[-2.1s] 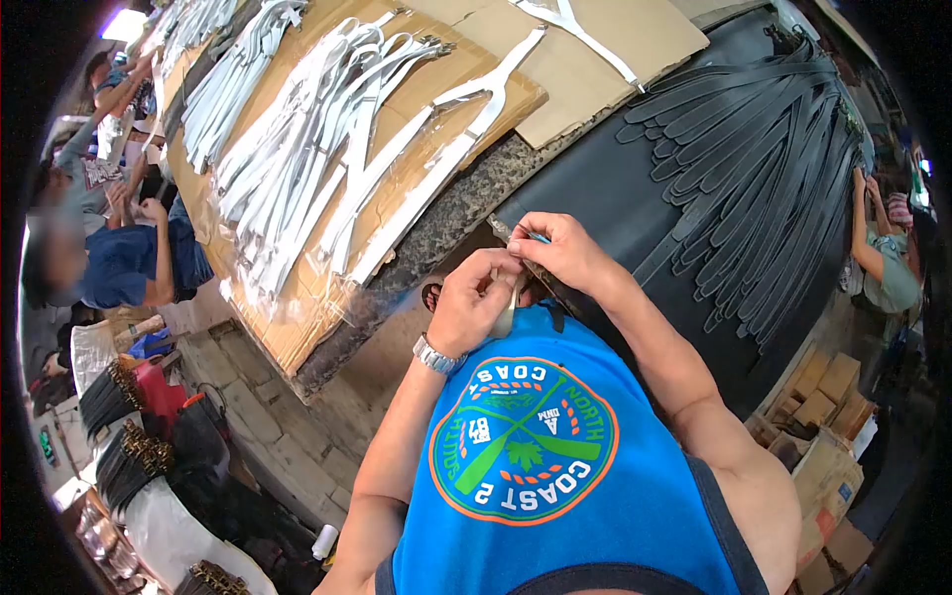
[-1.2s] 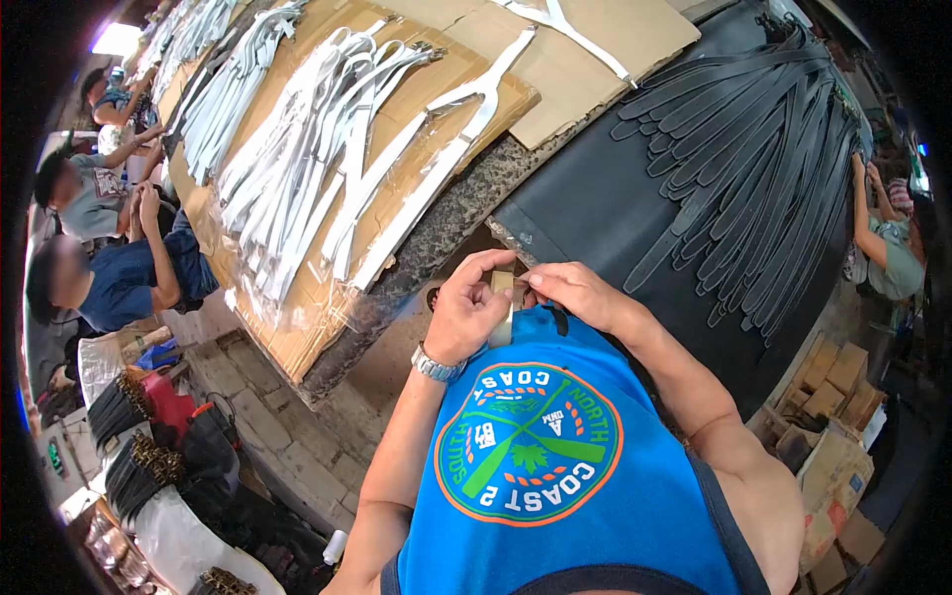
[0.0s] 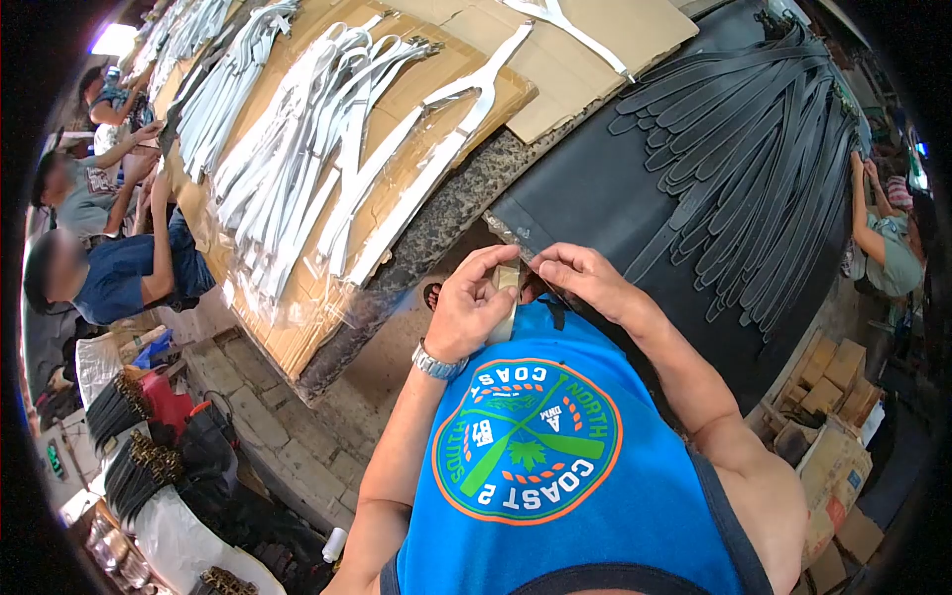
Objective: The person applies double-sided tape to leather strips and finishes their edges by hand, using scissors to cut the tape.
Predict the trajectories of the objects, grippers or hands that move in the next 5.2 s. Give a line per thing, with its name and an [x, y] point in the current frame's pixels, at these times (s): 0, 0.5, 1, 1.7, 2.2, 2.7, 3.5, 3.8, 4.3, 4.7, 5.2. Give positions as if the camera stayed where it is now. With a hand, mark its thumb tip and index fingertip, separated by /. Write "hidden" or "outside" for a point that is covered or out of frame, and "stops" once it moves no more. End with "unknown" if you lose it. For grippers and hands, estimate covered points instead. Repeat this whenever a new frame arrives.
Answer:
roll of clear yellowish tape: [504, 295] [509, 292] [510, 290] [506, 297] [504, 299] [493, 307] [481, 310] [483, 307] [489, 291] [500, 284] [496, 281]
small blue-handled thread snips: hidden [547, 249] [553, 255] [549, 265] [550, 267] [579, 235] hidden hidden [525, 256] [531, 256] [534, 244]
left hand: [512, 293]/[514, 252] [520, 292]/[501, 229] [520, 287]/[498, 233] [512, 285]/[515, 265] [506, 286]/[508, 267] [495, 287]/[497, 276] [478, 286]/[479, 280] [483, 287]/[482, 272] [488, 281]/[481, 254] [504, 294]/[492, 254] [499, 283]/[491, 253]
right hand: [540, 269]/[532, 274] [522, 265]/[523, 264] [526, 267]/[527, 268] [522, 273]/[523, 267] [526, 272]/[526, 271] [549, 236]/[549, 241] [592, 100]/[596, 107] [595, 105]/[601, 116] [498, 266]/[496, 257] [505, 263]/[506, 264] [508, 255]/[513, 260]

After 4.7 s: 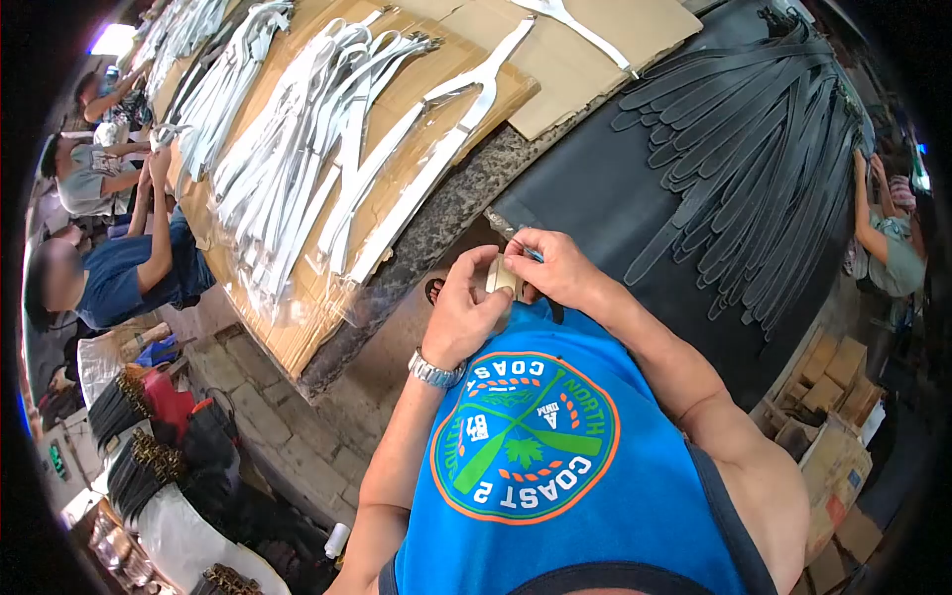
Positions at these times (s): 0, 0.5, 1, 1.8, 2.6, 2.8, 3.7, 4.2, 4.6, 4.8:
small blue-handled thread snips: [533, 254] [536, 242] [537, 246] [540, 251] [548, 233] [549, 234] hidden hidden hidden hidden
left hand: [506, 294]/[494, 252] [501, 283]/[492, 252] [501, 289]/[505, 256] [509, 303]/[501, 248] [505, 305]/[511, 271] [503, 304]/[512, 266] [504, 304]/[513, 256] [506, 312]/[518, 264] [510, 313]/[524, 262] [512, 312]/[525, 257]
right hand: [506, 262]/[508, 262] [510, 254]/[515, 259] [537, 246]/[533, 247] [516, 266]/[516, 268] [523, 247]/[526, 251] [525, 243]/[526, 248] [532, 273]/[524, 287] [527, 277]/[530, 296] [540, 259]/[537, 257] [532, 257]/[535, 260]

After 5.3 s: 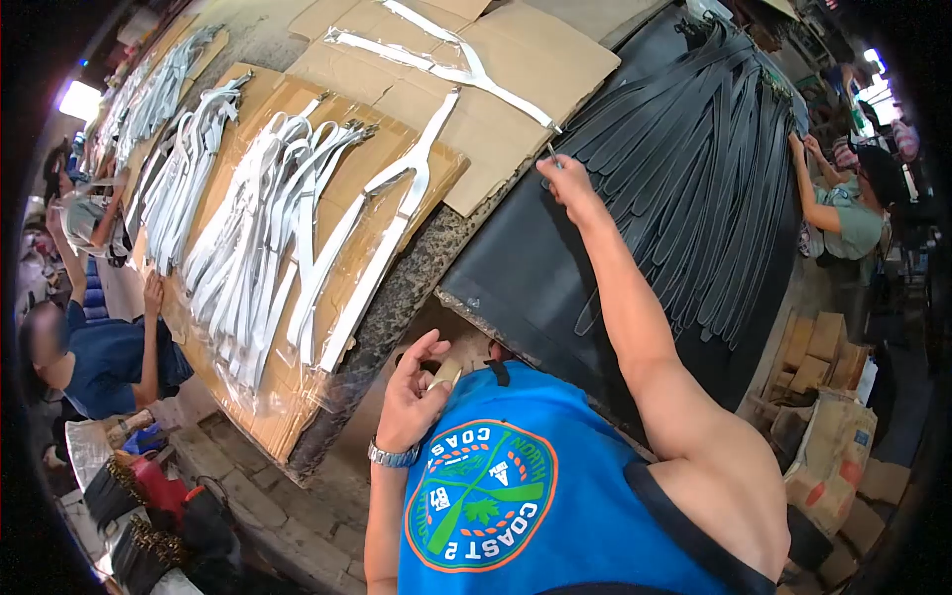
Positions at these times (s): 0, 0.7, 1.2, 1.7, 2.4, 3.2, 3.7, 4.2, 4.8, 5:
roll of clear yellowish tape: [445, 379] [440, 387] [436, 367] [446, 365] [446, 364] [439, 362] [444, 362] [452, 344] stops
small blue-handled thread snips: [555, 159] hidden hidden [477, 335] [476, 329] [475, 340] [475, 343] [481, 307] stops
left hand: [448, 386]/[434, 333] [441, 396]/[424, 343] [442, 379]/[375, 323] [452, 378]/[390, 315] [452, 377]/[394, 316] [450, 374]/[390, 324] [457, 376]/[415, 330] [459, 379]/[400, 324] [443, 355]/[453, 339] [450, 359]/[457, 334]
right hand: [538, 164]/[538, 169] [537, 143]/[546, 144] [489, 283]/[482, 276] [456, 346]/[459, 347] [457, 337]/[458, 338] [458, 347]/[450, 338] [454, 355]/[450, 344] [459, 321]/[448, 305] [449, 330]/[446, 317] [453, 321]/[449, 312]

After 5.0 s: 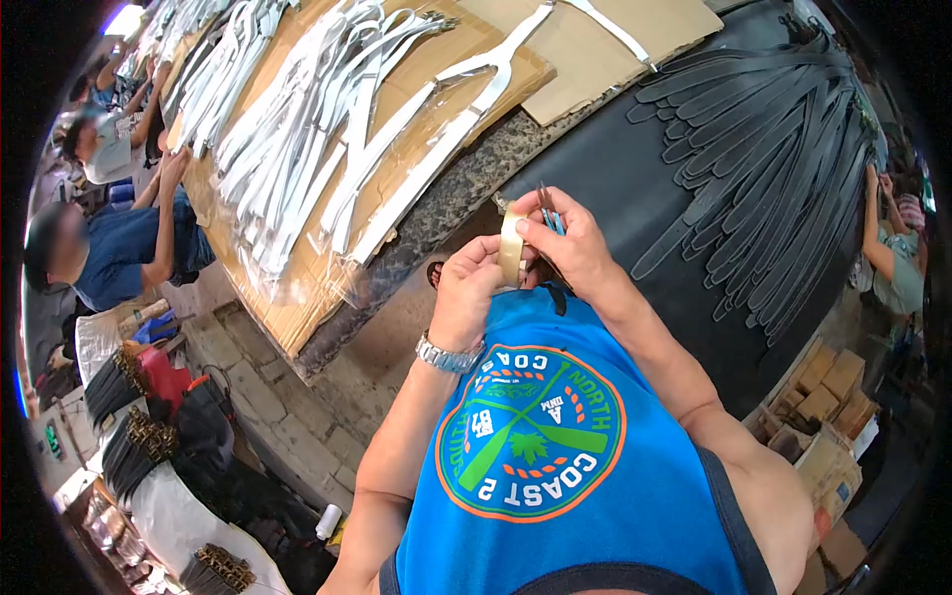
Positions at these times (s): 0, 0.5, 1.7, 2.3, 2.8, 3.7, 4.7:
roll of clear yellowish tape: [513, 248] [505, 250] [520, 281] stops
small blue-handled thread snips: [550, 216] [544, 251] [578, 228] [583, 234] hidden hidden [565, 230]
left hand: [507, 267]/[520, 240] [507, 277]/[501, 240] [516, 285]/[503, 225] [520, 294]/[536, 234] [522, 272]/[533, 243] [522, 278]/[533, 249] [521, 279]/[512, 214]
right hand: [520, 224]/[517, 214] [536, 251]/[526, 234] [553, 247]/[558, 252] [557, 236]/[561, 236] [543, 256]/[540, 274] [535, 261]/[538, 277] [540, 237]/[538, 236]

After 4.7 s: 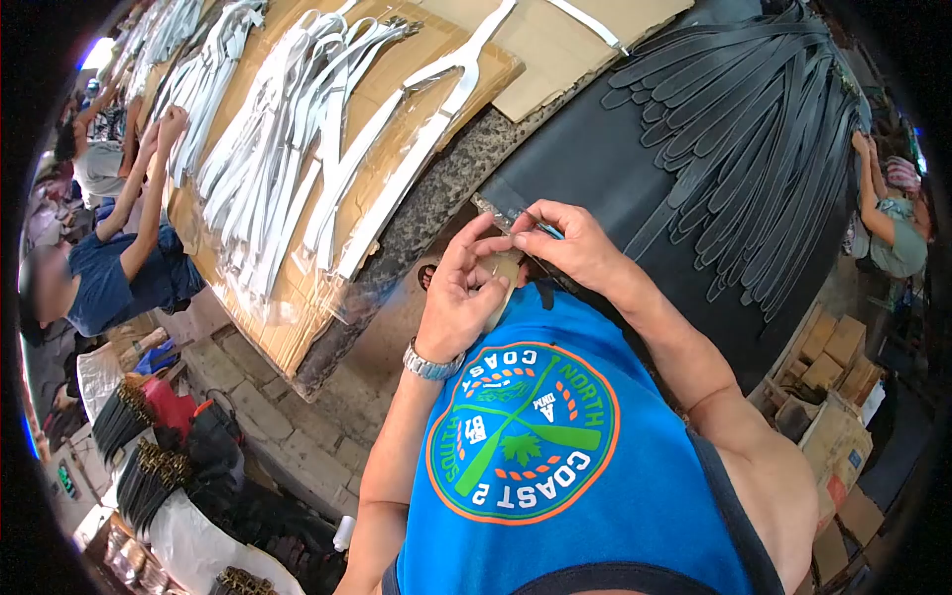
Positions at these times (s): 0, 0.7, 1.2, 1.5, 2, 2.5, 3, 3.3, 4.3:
roll of clear yellowish tape: [500, 284] [487, 271] [474, 284] [478, 283] [478, 279] [470, 264] [477, 254] [483, 256] [493, 276]
small blue-handled thread snips: [543, 228] [527, 133] [518, 89] [518, 93] [515, 153] [511, 248] [525, 246] [522, 255] [529, 239]
left hand: [503, 282]/[488, 218] [488, 277]/[456, 206] [479, 286]/[446, 218] [483, 285]/[451, 215] [480, 279]/[433, 210] [476, 276]/[409, 208] [483, 279]/[419, 214] [484, 280]/[418, 215] [494, 280]/[477, 233]
right hand: [518, 238]/[517, 237] [510, 178]/[514, 181] [503, 106]/[505, 107] [504, 108]/[506, 110] [509, 101]/[521, 98] [489, 259]/[480, 252] [501, 251]/[496, 248] [506, 258]/[491, 242] [502, 246]/[504, 247]

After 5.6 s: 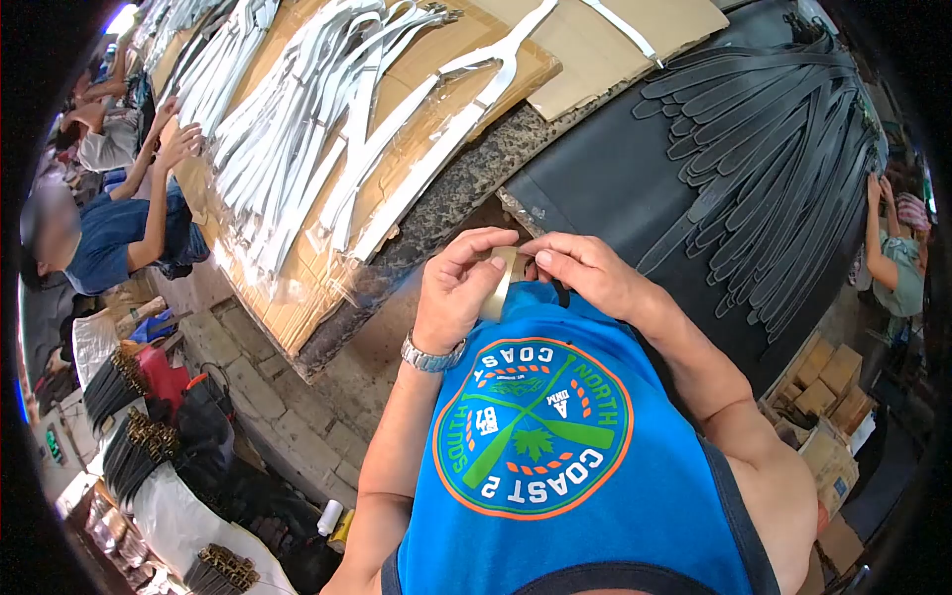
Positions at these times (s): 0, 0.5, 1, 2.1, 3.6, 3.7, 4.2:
roll of clear yellowish tape: [500, 280] [501, 288] [505, 287] [507, 283] [481, 290] [481, 290] [490, 290]
small blue-handled thread snips: hidden hidden [560, 255] hidden hidden hidden [557, 101]
left hand: [500, 262]/[512, 238] [508, 273]/[515, 247] [514, 285]/[518, 247] [520, 289]/[523, 241] [486, 296]/[453, 224] [485, 299]/[452, 227] [496, 299]/[468, 226]
right hand: [538, 258]/[529, 255] [527, 270]/[528, 267] [534, 275]/[527, 256] [529, 263]/[533, 266] [566, 78]/[572, 78] [566, 86]/[572, 87] [548, 112]/[556, 111]

